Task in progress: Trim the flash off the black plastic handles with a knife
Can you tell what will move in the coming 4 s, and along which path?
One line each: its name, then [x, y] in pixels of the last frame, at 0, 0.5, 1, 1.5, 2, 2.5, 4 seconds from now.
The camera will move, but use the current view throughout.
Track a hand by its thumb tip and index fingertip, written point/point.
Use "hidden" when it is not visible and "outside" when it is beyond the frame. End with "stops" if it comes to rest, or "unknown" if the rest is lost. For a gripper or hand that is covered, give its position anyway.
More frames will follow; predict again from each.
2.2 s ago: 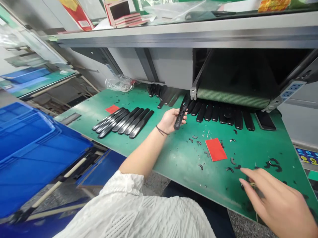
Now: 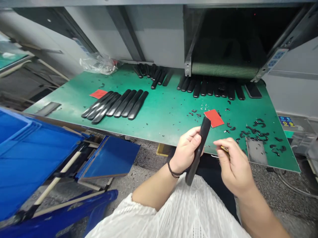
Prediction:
black plastic handle: [198, 151] [197, 160] [196, 155] [198, 144] [197, 138] [186, 134] [188, 142]
yellow-handled trimming knife: [225, 149] [238, 134] [224, 142] [218, 150] [214, 157] [214, 159] [223, 151]
left hand: [201, 135]/[209, 130] [204, 147]/[214, 140] [198, 138]/[207, 133] [199, 126]/[207, 125] [195, 119]/[203, 121] [178, 116]/[186, 116] [194, 135]/[191, 146]
right hand: [217, 151]/[212, 144] [206, 149]/[224, 142] [199, 145]/[213, 145] [192, 158]/[208, 157] [190, 166]/[204, 165] [188, 163]/[198, 162] [196, 159]/[210, 158]

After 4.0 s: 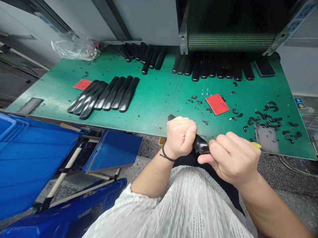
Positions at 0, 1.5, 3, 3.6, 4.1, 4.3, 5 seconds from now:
black plastic handle: [189, 135] [203, 154] [196, 136] [186, 124] [179, 128] [188, 130] [183, 135]
yellow-handled trimming knife: [234, 145] [240, 140] [222, 150] [220, 156] [206, 155] [219, 156] [223, 149]
left hand: [195, 126]/[192, 140] [207, 137]/[210, 150] [191, 110]/[200, 125] [172, 97]/[187, 111] [160, 107]/[171, 111] [177, 116]/[168, 103] [201, 139]/[190, 146]
right hand: [199, 158]/[215, 154] [210, 144]/[226, 146] [194, 156]/[208, 156] [188, 165]/[205, 163] [192, 156]/[195, 148] [200, 153]/[204, 153] [196, 171]/[214, 163]

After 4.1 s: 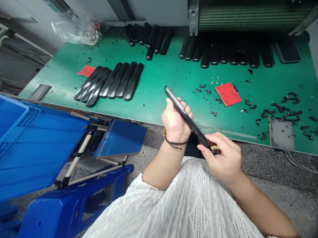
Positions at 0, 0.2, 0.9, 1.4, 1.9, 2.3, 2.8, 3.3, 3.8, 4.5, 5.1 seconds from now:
black plastic handle: [187, 119] [198, 120] [193, 126] [196, 132] [196, 134] [198, 135] [206, 145] [207, 148] [209, 149] [209, 154] [204, 144]
yellow-handled trimming knife: [216, 147] [232, 150] [237, 143] [257, 144] [246, 139] [260, 141] [254, 134] [261, 143] [261, 138] [271, 137] [253, 139]
left hand: [167, 95]/[179, 100] [189, 103]/[178, 90] [213, 130]/[200, 138] [208, 120]/[198, 138] [215, 119]/[198, 138] [213, 117]/[200, 137] [224, 144]/[210, 148] [227, 150]/[211, 151] [228, 143]/[212, 151] [228, 136]/[213, 149] [224, 146]/[211, 145]
right hand: [200, 148]/[204, 140] [210, 145]/[215, 145] [207, 163]/[226, 156] [211, 155]/[229, 148] [211, 153]/[227, 142] [211, 147]/[233, 145] [235, 144]/[239, 138] [232, 156]/[245, 151] [227, 148]/[238, 140] [224, 140]/[248, 146] [232, 136]/[240, 147]

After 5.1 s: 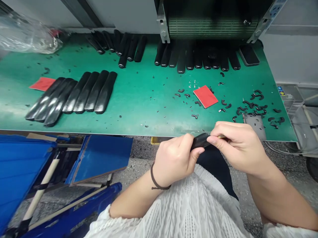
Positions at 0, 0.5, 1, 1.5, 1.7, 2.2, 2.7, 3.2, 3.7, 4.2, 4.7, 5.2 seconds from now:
black plastic handle: [184, 149] [183, 149] [186, 151] [187, 152] [186, 150] [183, 154] [184, 158] [182, 155] [183, 154] [125, 98] [111, 88] [113, 91]
black plastic handle: hidden hidden hidden hidden hidden hidden hidden hidden hidden hidden [219, 0] [196, 133]
yellow-handled trimming knife: [226, 138] [224, 128] [221, 137] [228, 136] [227, 137] [215, 122] [225, 150] [227, 145] [214, 130] [231, 88] [239, 6] [251, 98]
left hand: [203, 148]/[192, 148] [199, 146]/[189, 147] [199, 158]/[190, 155] [199, 159]/[191, 158] [199, 155]/[190, 154] [201, 160]/[187, 155] [205, 169]/[189, 160] [202, 163]/[187, 157] [203, 162]/[188, 151] [131, 81]/[128, 84] [128, 68]/[121, 61] [197, 103]/[218, 108]
right hand: [207, 138]/[216, 147] [213, 142]/[209, 128] [208, 164]/[212, 147] [209, 165]/[223, 154] [204, 162]/[219, 155] [207, 129]/[206, 130] [211, 175]/[227, 164] [208, 164]/[228, 161] [199, 142]/[203, 142] [217, 92]/[221, 95] [217, 12]/[217, 21] [222, 107]/[226, 82]

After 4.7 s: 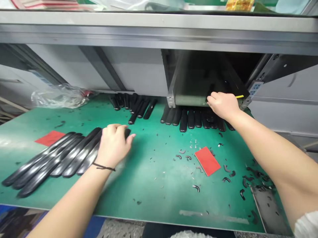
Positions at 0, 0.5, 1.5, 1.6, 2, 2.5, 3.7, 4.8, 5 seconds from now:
black plastic handle: [211, 95] outside [174, 226] outside outside outside hidden outside [180, 237]
yellow-handled trimming knife: [226, 99] [265, 233] outside outside outside outside outside outside outside
left hand: [134, 135]/[129, 128] [202, 226]/[225, 212] [155, 195]/[170, 195] [159, 197]/[174, 197] [160, 202]/[179, 201] [158, 200]/[173, 203] unknown
right hand: [210, 101]/[211, 103] [230, 225]/[231, 196] outside outside outside outside outside outside outside

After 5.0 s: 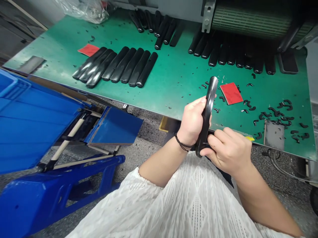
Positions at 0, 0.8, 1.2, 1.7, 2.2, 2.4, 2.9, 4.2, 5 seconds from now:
black plastic handle: [207, 116] [195, 111] [201, 121] [196, 120] [201, 123] [203, 126] [199, 128] [213, 144] [215, 142]
yellow-handled trimming knife: [229, 141] [214, 144] [234, 147] [233, 136] [246, 134] [255, 141] [239, 135] [264, 128] [255, 133]
left hand: [207, 96]/[217, 95] [186, 91]/[194, 90] [216, 124]/[208, 125] [208, 120]/[200, 128] [214, 119]/[202, 129] [214, 118]/[204, 131] [208, 113]/[199, 133] [223, 129]/[217, 142] [224, 117]/[217, 134]
right hand: [199, 150]/[215, 147] [201, 147]/[204, 139] [216, 147]/[220, 139] [225, 144]/[225, 125] [209, 152]/[227, 148] [212, 155]/[227, 143] [219, 151]/[229, 133] [230, 132]/[241, 127] [219, 134]/[233, 137]

